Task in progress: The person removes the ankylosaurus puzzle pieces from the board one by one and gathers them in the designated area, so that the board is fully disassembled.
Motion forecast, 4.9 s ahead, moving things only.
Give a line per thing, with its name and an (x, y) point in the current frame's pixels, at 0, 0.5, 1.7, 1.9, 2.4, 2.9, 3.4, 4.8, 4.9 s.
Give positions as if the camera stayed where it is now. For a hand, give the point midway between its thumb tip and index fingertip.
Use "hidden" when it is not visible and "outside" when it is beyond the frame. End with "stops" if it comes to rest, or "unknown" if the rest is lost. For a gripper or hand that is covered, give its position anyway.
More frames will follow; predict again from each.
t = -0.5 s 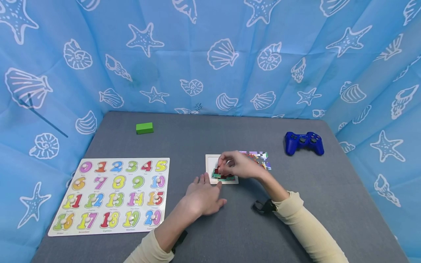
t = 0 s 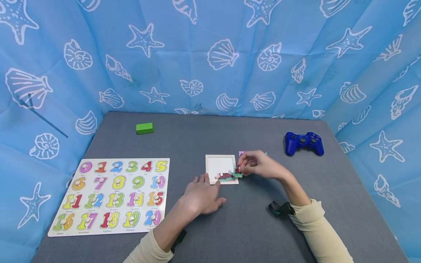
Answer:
green and dark red corner puzzle piece: (237, 173) (246, 177) stops
red and white edge puzzle piece: (222, 177) (222, 177) (222, 177) (222, 177) (221, 176) (222, 177) (233, 174) (256, 178) (257, 179)
right hand: (244, 168) (251, 173) (236, 174) (228, 176) (224, 177) (225, 177) (240, 173) (257, 173) (256, 173)

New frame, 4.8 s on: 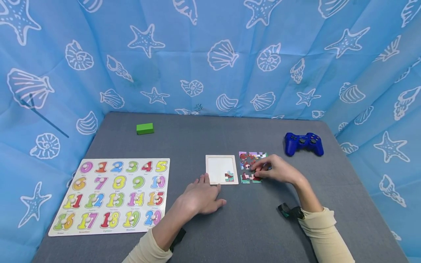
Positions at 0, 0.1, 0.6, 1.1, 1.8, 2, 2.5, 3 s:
teal and red corner puzzle piece: (230, 177) (230, 177) (230, 177) (230, 177) (230, 176) (232, 176) (258, 172) hidden
right hand: (257, 173) (256, 174) (240, 175) (234, 177) (235, 175) (238, 174) (263, 172) unknown

